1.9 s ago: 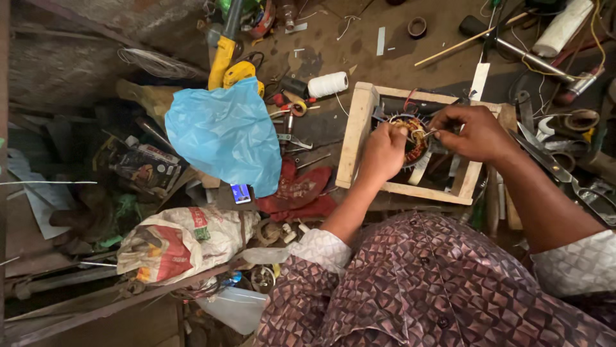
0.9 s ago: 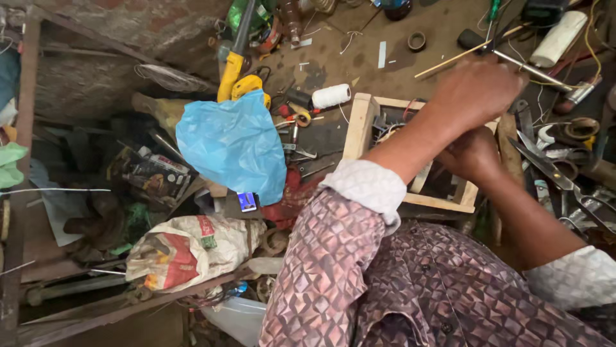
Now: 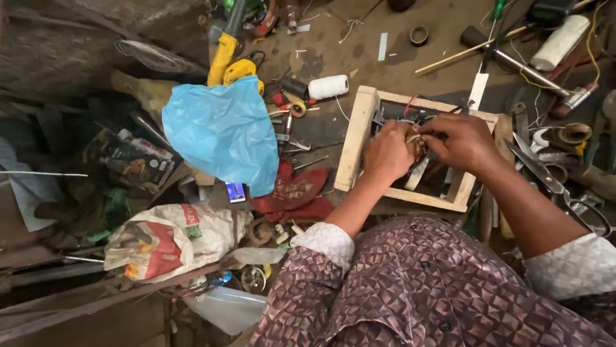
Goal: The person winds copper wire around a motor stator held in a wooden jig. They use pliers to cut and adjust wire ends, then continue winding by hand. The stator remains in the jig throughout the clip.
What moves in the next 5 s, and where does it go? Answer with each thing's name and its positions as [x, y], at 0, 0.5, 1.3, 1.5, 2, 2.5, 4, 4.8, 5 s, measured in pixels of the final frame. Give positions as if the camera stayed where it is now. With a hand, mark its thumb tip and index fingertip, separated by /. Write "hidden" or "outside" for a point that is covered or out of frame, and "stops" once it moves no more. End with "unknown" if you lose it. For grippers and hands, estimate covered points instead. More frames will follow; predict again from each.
piece of white binding thread: [415, 138] [416, 137] [417, 138] [418, 140] [419, 140] [419, 138] [423, 134] [423, 148] [421, 146]
right hand: [427, 140]/[423, 130] [423, 146]/[422, 134] [427, 144]/[428, 134] [425, 144]/[428, 135] [426, 145]/[426, 134] [426, 142]/[430, 131] [421, 153]/[426, 145] [425, 168]/[428, 158] [415, 180]/[421, 156]

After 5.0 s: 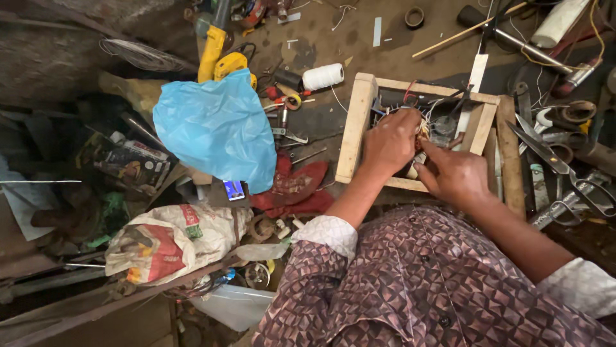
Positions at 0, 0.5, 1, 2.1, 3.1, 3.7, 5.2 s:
right hand: [417, 168]/[422, 143] [426, 166]/[426, 148] [431, 145]/[428, 136] [424, 136]/[435, 137] [422, 157]/[424, 140] [439, 133]/[438, 113] [440, 119]/[436, 112]

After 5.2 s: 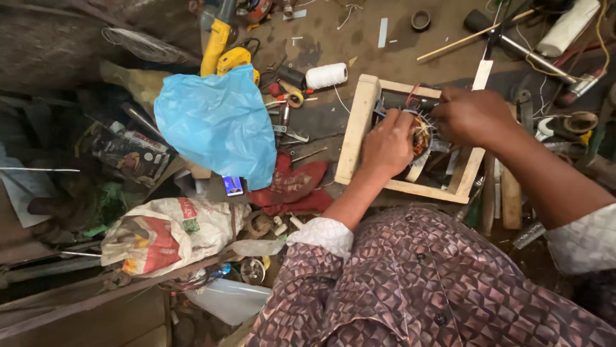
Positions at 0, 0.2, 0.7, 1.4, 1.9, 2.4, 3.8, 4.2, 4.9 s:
piece of white binding thread: [427, 125] [430, 125] [436, 122] [422, 129] [426, 129] [418, 136] [457, 109] [443, 139] [443, 121]
left hand: [410, 130]/[410, 119] [408, 131]/[409, 118] [402, 134]/[403, 123] [401, 135]/[406, 125] [406, 136]/[406, 127] [405, 138]/[405, 132] [413, 132]/[418, 140] [422, 155]/[421, 153] [419, 137]/[419, 136]
right hand: [441, 123]/[438, 116] [446, 127]/[445, 115] [461, 114]/[458, 103] [438, 139]/[433, 121] [440, 131]/[438, 117] [429, 149]/[427, 136] [471, 95]/[474, 117] [469, 123]/[485, 136] [472, 98]/[489, 100]

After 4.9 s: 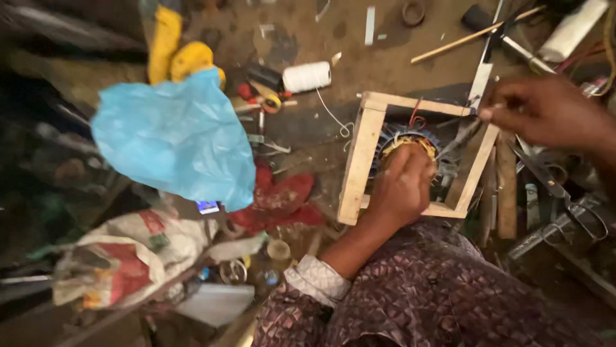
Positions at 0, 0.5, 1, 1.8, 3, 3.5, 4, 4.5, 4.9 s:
piece of white binding thread: [452, 145] [449, 137] [425, 168] [424, 172] [417, 175] [421, 156] [423, 139] [426, 151] [428, 153]
left hand: [430, 167]/[429, 165] [432, 160]/[427, 152] [440, 130]/[443, 119] [423, 143]/[433, 127] [421, 158]/[417, 149] [418, 151]/[419, 146] [421, 157]/[420, 151] [416, 145]/[414, 144] [405, 154]/[404, 148]
right hand: [483, 118]/[498, 117] [441, 171]/[446, 151] [432, 194]/[432, 184] [423, 192]/[425, 184] [413, 197]/[415, 190] [429, 180]/[427, 169] [427, 153]/[428, 143] [433, 170]/[441, 155] [441, 166]/[451, 161]

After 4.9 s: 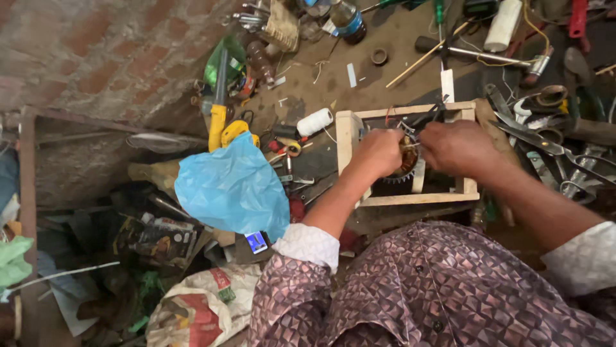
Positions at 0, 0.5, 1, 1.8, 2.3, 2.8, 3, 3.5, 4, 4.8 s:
large metal scissors: [547, 146] [547, 146] [547, 146] [547, 146] [553, 158] [489, 176] [481, 179] [465, 198] [423, 170] [416, 170]
piece of white binding thread: [411, 146] [407, 143] [403, 144] [418, 146] [409, 143] [401, 141] [401, 148] [399, 151] stops
left hand: [395, 153]/[394, 148] [391, 159]/[386, 162] [392, 158]/[388, 157] [395, 157]/[394, 144] [417, 153]/[418, 146] [399, 145]/[398, 141] [404, 151]/[398, 148] [398, 154]/[396, 155] [401, 158]/[399, 159] [401, 159]/[398, 162]
right hand: [422, 151]/[431, 145] [410, 134]/[407, 144] [406, 142]/[409, 141] [563, 190]/[576, 164] [549, 193]/[567, 175] [487, 220]/[495, 217] [485, 224]/[492, 218] [495, 228]/[489, 231] [454, 189]/[428, 204] [448, 187]/[417, 207]

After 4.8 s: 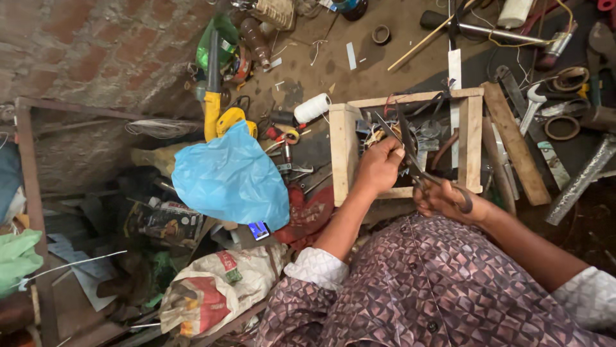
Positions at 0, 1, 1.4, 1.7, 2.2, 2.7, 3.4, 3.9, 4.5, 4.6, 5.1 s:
large metal scissors: [416, 168] [416, 169] [416, 167] [449, 142] [551, 110] stops
piece of white binding thread: [401, 147] [404, 146] [403, 146] [394, 137] [378, 155] [446, 165] [404, 146] [404, 148] [400, 145] [401, 144] [409, 141]
left hand: [401, 151]/[399, 153] [403, 151]/[402, 151] [404, 153]/[404, 152] [404, 152]/[402, 149] [360, 147]/[368, 154] [417, 147]/[423, 152] [417, 147]/[398, 149] [412, 148]/[400, 147] [412, 146]/[400, 146] [412, 146]/[399, 147] [420, 144]/[402, 146]
right hand: [451, 182]/[417, 200] [451, 180]/[417, 195] [450, 174]/[417, 192] [463, 170]/[446, 154] [553, 151]/[597, 122] [449, 184]/[443, 171] [562, 157]/[565, 148] [540, 167]/[539, 157] [533, 169]/[529, 160] [534, 170]/[531, 160] [543, 166]/[540, 157]

